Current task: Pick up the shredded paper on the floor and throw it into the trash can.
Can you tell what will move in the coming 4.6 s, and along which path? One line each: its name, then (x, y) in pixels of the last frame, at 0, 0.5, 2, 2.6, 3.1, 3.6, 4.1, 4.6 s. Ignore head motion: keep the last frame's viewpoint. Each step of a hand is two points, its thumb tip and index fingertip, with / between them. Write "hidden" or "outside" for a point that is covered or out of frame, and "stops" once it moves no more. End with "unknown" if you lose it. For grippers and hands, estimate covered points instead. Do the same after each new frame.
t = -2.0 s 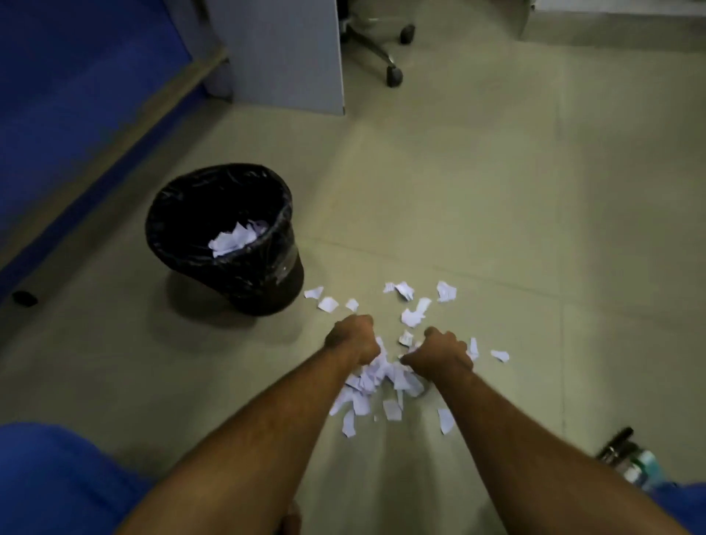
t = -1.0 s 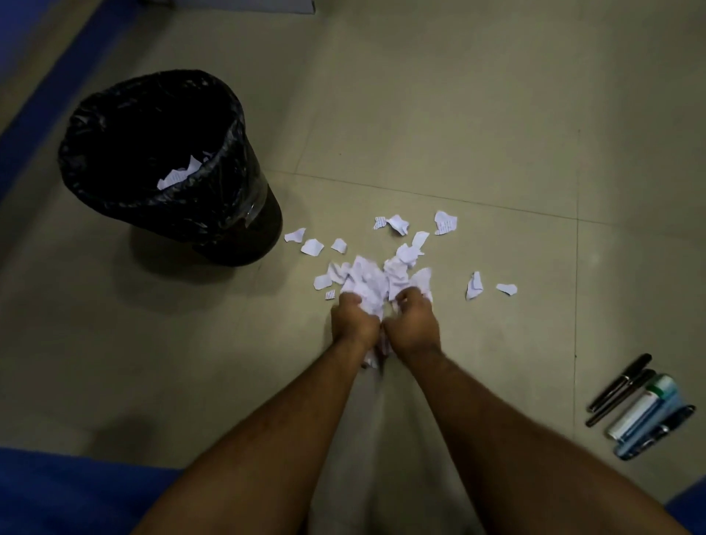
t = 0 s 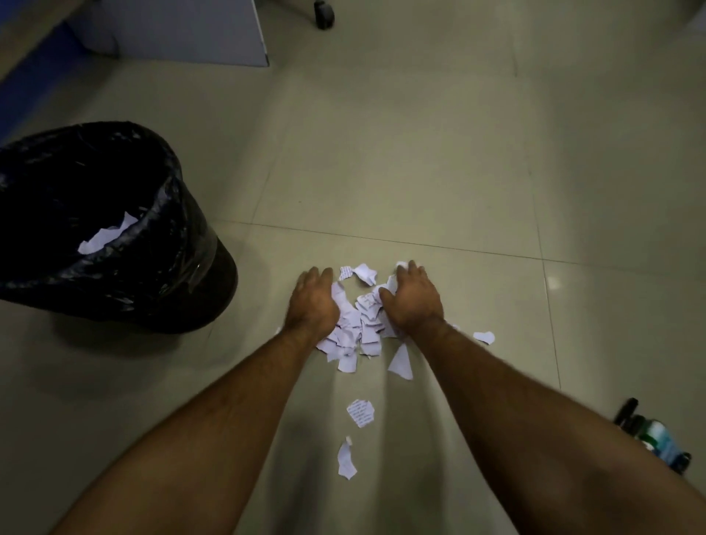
torn white paper scraps: (359, 322) (386, 324) (368, 345) (353, 305) (183, 183) (361, 358) stops
left hand: (324, 300)/(325, 269) (398, 339)/(394, 307) (368, 356)/(368, 344) (334, 320)/(341, 323) (66, 155)/(72, 180) (21, 188)/(28, 163) (181, 184)/(194, 170) (365, 461)/(364, 449)
right hand: (383, 290)/(402, 267) (411, 328)/(425, 302) (384, 354)/(381, 342) (379, 315)/(375, 323) (40, 125)/(93, 165) (70, 188)/(87, 162) (210, 163)/(208, 163) (406, 413)/(419, 389)

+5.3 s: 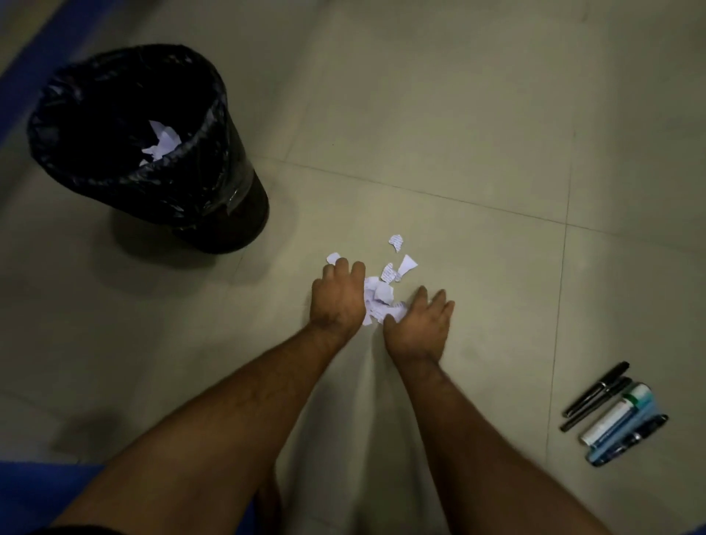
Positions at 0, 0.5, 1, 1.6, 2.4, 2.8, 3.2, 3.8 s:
torn white paper scraps: (382, 299) (386, 299) (383, 302) (383, 314) (341, 202) (145, 57) (157, 149) (157, 149)
left hand: (348, 307)/(353, 293) (377, 271)/(379, 240) (385, 338)/(367, 273) (377, 304)/(372, 302) (331, 202)/(326, 199) (128, 51)/(127, 60) (117, 106)/(117, 86) (334, 193)/(337, 185)
right hand: (389, 319)/(424, 295) (400, 262)/(404, 230) (379, 312)/(403, 280) (383, 305)/(386, 296) (336, 207)/(341, 210) (127, 66)/(148, 74) (134, 93)/(135, 84) (352, 158)/(351, 152)

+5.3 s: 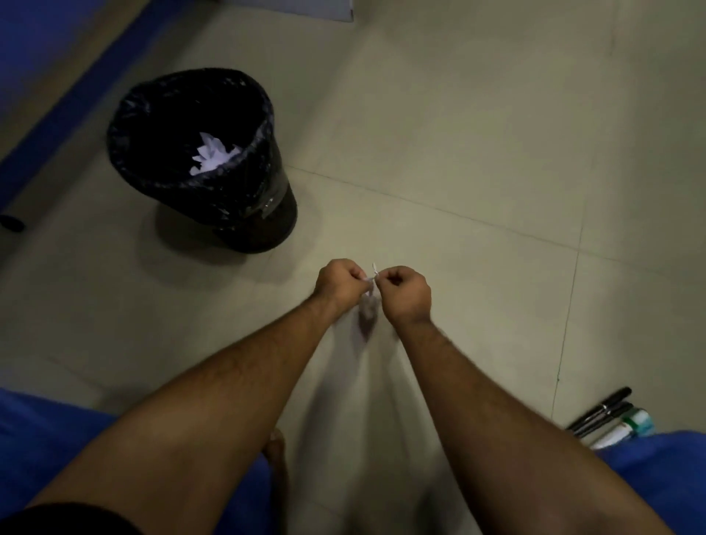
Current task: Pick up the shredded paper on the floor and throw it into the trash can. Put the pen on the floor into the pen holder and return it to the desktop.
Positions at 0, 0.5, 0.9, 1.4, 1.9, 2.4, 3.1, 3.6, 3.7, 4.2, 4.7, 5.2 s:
torn white paper scraps: (214, 157) (250, 137) (146, 159) stops
black lined trash can: (204, 158) (204, 158) (204, 158) (150, 152) (66, 107) stops
left hand: (370, 284)/(365, 287) (199, 105)/(199, 112) (178, 160)/(183, 152) (158, 181)/(142, 151) (148, 105)/(154, 100) unknown
right hand: (380, 279)/(377, 281) (233, 132)/(237, 135) (217, 141)/(230, 126) (179, 144)/(199, 124) (186, 89)/(189, 83) unknown

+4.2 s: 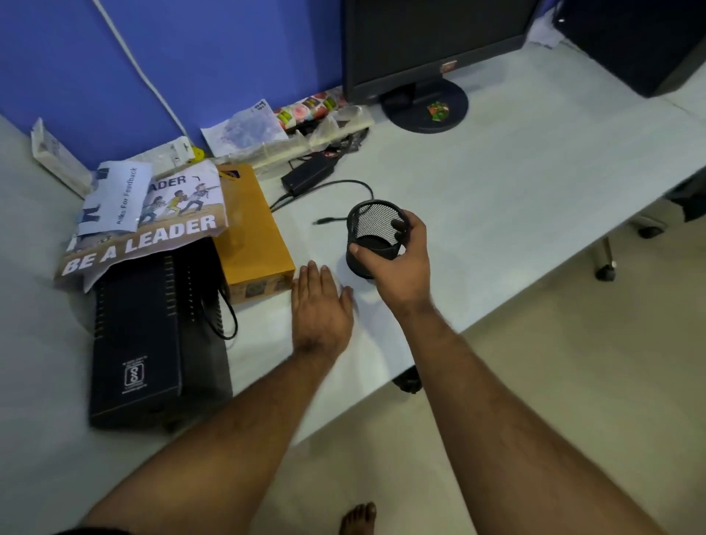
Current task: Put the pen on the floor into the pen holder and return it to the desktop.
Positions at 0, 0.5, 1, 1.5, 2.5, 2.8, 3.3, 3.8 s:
black mesh pen holder: (375, 237) (550, 417) outside outside outside outside outside outside
left hand: (343, 289)/(320, 274) (488, 401)/(489, 389) outside outside outside outside outside outside
right hand: (354, 248)/(395, 216) (539, 431)/(596, 405) outside outside outside outside outside outside

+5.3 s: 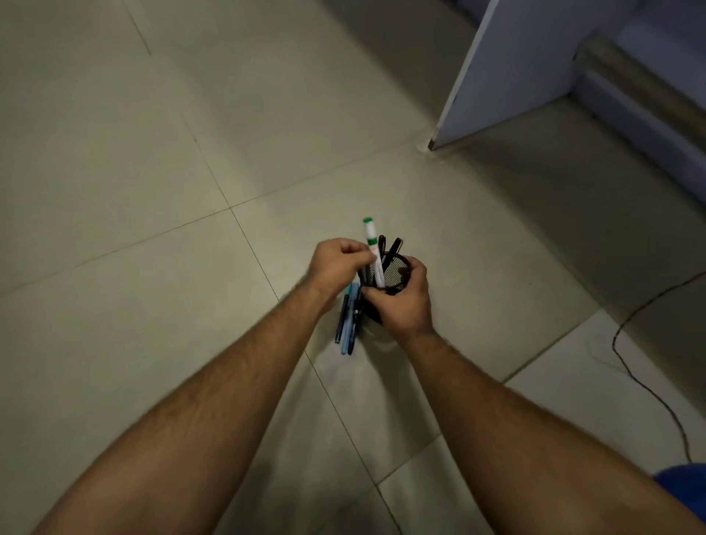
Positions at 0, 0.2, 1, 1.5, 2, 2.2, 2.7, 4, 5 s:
black mesh pen holder: (387, 285) (397, 290) (388, 285) (404, 292) (393, 297) (390, 295) (393, 289) (338, 261) hidden
white marker with green cap: (374, 252) (393, 277) stops
dark pen with teal cap: (343, 314) (343, 314) (365, 237) (381, 268) stops
thick glossy black pen: (355, 329) (355, 329) (355, 329) (364, 308) (333, 277) (333, 238) (369, 268) stops
left hand: (369, 255)/(370, 251) (344, 278)/(344, 276) (366, 243)/(363, 243) (365, 315)/(351, 312) (336, 283)/(329, 284) (342, 238)/(338, 237) (345, 253)/(348, 252) (298, 227)/(294, 223) unknown
right hand: (359, 288)/(397, 259) (373, 293)/(408, 263) (365, 291)/(398, 260) (382, 294)/(419, 266) (373, 299)/(406, 269) (369, 295)/(403, 268) (370, 288)/(409, 263) (303, 264)/(351, 238) unknown

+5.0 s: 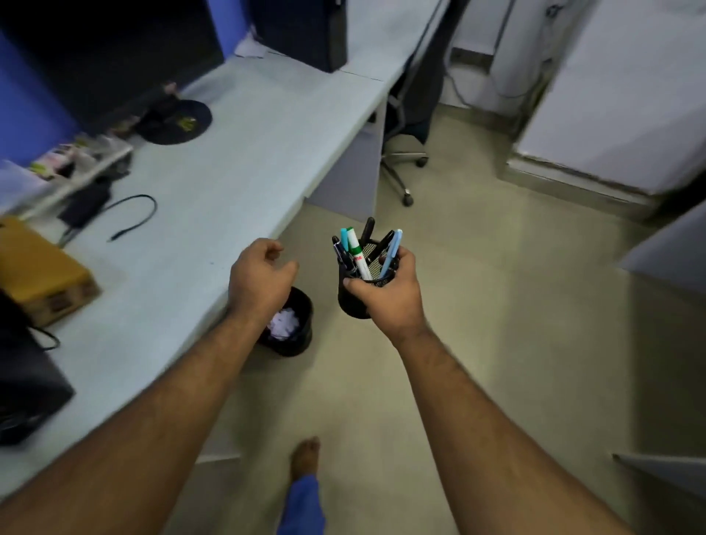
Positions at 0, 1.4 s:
black mesh pen holder: (365, 283) (157, 203)
left hand: (289, 260)/(280, 247) (179, 257)/(148, 253)
right hand: (347, 284)/(380, 252) (158, 221)/(211, 195)

